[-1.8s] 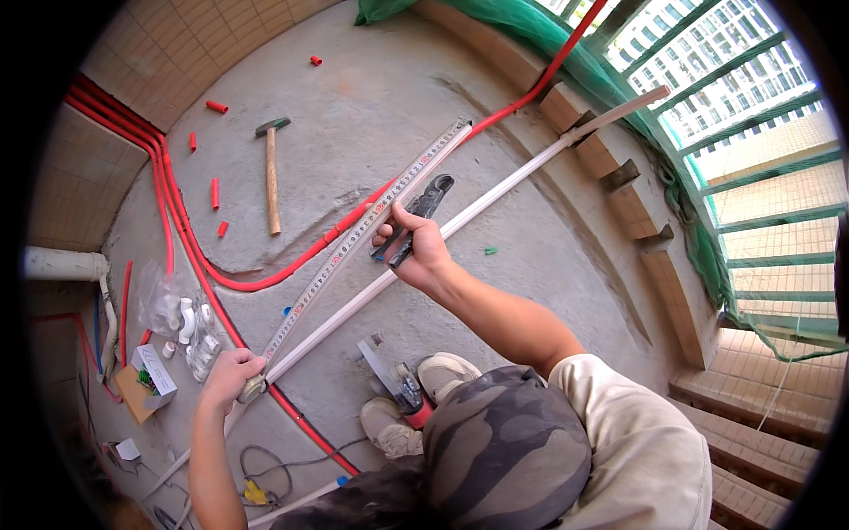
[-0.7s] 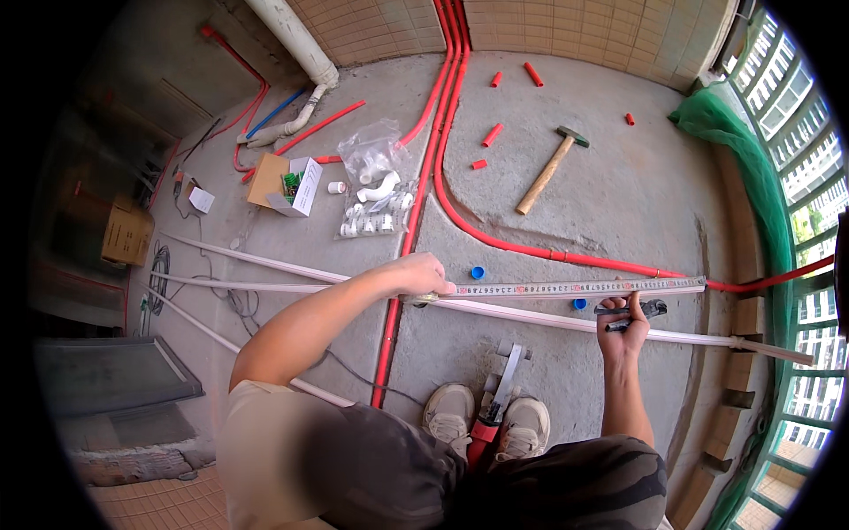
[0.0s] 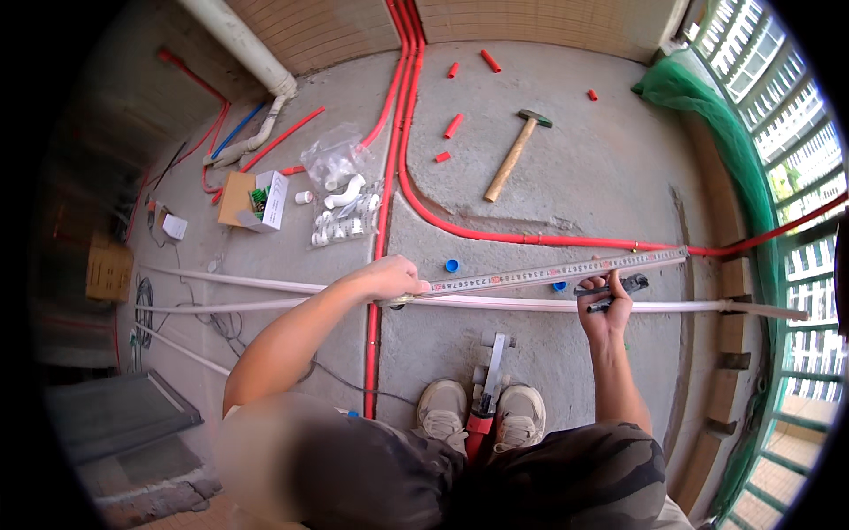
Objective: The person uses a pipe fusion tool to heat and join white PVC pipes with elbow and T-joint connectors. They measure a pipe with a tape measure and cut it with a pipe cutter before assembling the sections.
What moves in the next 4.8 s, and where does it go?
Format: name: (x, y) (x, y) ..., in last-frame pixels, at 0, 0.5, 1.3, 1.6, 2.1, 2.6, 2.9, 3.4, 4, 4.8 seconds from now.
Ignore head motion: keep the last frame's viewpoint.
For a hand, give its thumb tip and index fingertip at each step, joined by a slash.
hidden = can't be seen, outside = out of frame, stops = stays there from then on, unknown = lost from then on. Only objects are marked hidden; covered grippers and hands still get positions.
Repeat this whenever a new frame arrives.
tape measure: (395, 299) (390, 303) (378, 296) (363, 291) (359, 280) (425, 250) (444, 261) (389, 273) (410, 249) (426, 253)
black pipe cutter: (613, 290) (604, 287) (619, 279) (630, 276) (634, 265) (596, 274) (605, 256) (633, 257) (546, 267) (517, 269)
long white PVC pipe: (411, 297) (406, 299) (400, 293) (390, 289) (388, 278) (447, 247) (472, 256) (416, 270) (443, 244) (460, 248)
left hand: (426, 291)/(409, 293) (416, 290)/(402, 297) (408, 294)/(392, 290) (391, 293)/(375, 281) (387, 282)/(371, 265) (456, 251)/(439, 234) (481, 259)/(465, 244) (421, 271)/(405, 257) (445, 246)/(428, 230) (461, 249)/(447, 233)
right hand: (614, 270)/(606, 262) (606, 267)/(600, 266) (622, 256)/(609, 246) (634, 254)/(615, 241) (634, 248)/(621, 240) (572, 267)/(566, 262) (598, 235)/(589, 235) (630, 235)/(621, 232) (533, 288)/(550, 265) (505, 285)/(526, 253)

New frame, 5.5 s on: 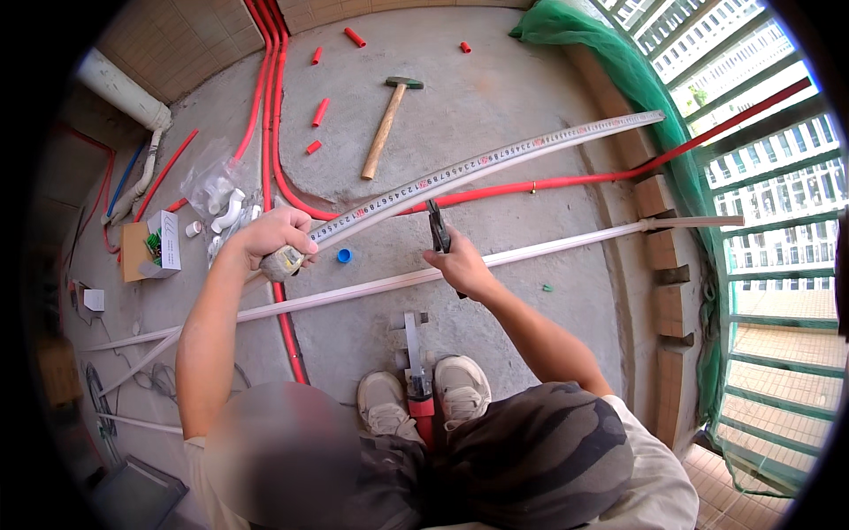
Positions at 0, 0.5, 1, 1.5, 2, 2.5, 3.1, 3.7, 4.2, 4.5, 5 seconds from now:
tape measure: (281, 262) (276, 270) (280, 272) (286, 242) (326, 184) (323, 157) stops
black pipe cutter: (439, 233) (422, 242) (415, 242) (413, 239) (413, 238) (405, 227) (407, 221) (384, 219) (415, 237) (518, 297) (519, 315)
long white PVC pipe: (313, 248) (295, 257) (289, 256) (289, 255) (309, 225) (284, 217) (290, 216) (337, 179) (272, 243) (232, 280) (219, 296)
short white PVC pipe section: hidden hidden hidden hidden hidden hidden hidden hidden (500, 161) (500, 161) (480, 134)
left hand: (313, 249)/(296, 239) (304, 258)/(289, 252) (308, 260)/(293, 254) (318, 206)/(305, 210) (349, 159)/(323, 139) (383, 212)/(378, 204) (383, 201)/(377, 198) (366, 203)/(359, 188) (362, 234)/(350, 221) (344, 263)/(332, 254) (323, 278)/(314, 264)
right hand: (425, 256)/(440, 226) (412, 263)/(427, 229) (404, 261)/(418, 227) (403, 261)/(415, 231) (404, 257)/(416, 230) (396, 247)/(412, 234) (394, 240)/(410, 238) (377, 233)/(394, 237) (408, 260)/(429, 269) (512, 313)/(532, 289) (453, 173)/(442, 150)

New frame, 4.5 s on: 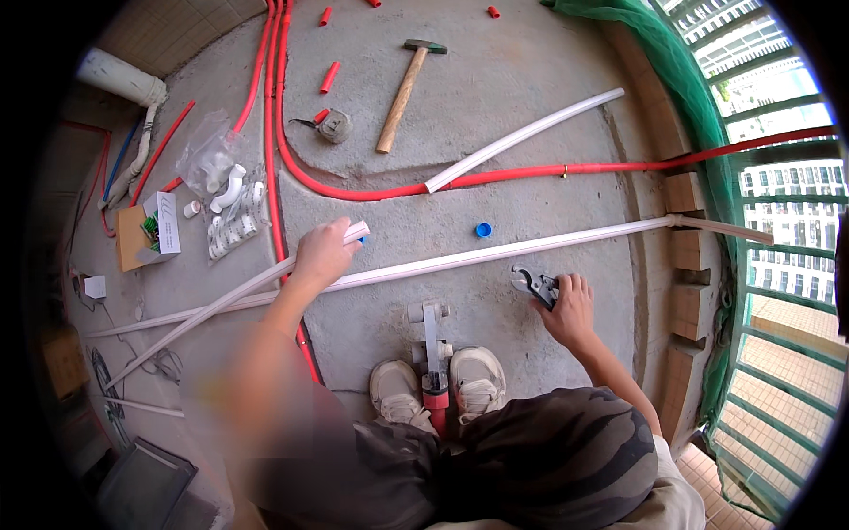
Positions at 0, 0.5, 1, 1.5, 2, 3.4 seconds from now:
black pipe cutter: (540, 288) (540, 306) (540, 306) (540, 306) (540, 306) (533, 381)
long white PVC pipe: (232, 297) (220, 308) (325, 300) stops
short white PVC pipe section: (524, 134) (507, 107) (482, 147) (383, 150) (438, 109) (417, 125)
left hand: (357, 246)/(343, 236) (333, 260)/(324, 246) (350, 239)/(335, 201) (263, 231)/(254, 230) (353, 184)/(339, 179) (297, 246)/(293, 230)
right hand: (533, 303)/(555, 279) (478, 149)/(467, 123) (386, 197)/(377, 187) (621, 164)/(628, 167) (555, 308)/(573, 280) (525, 399)/(538, 397)

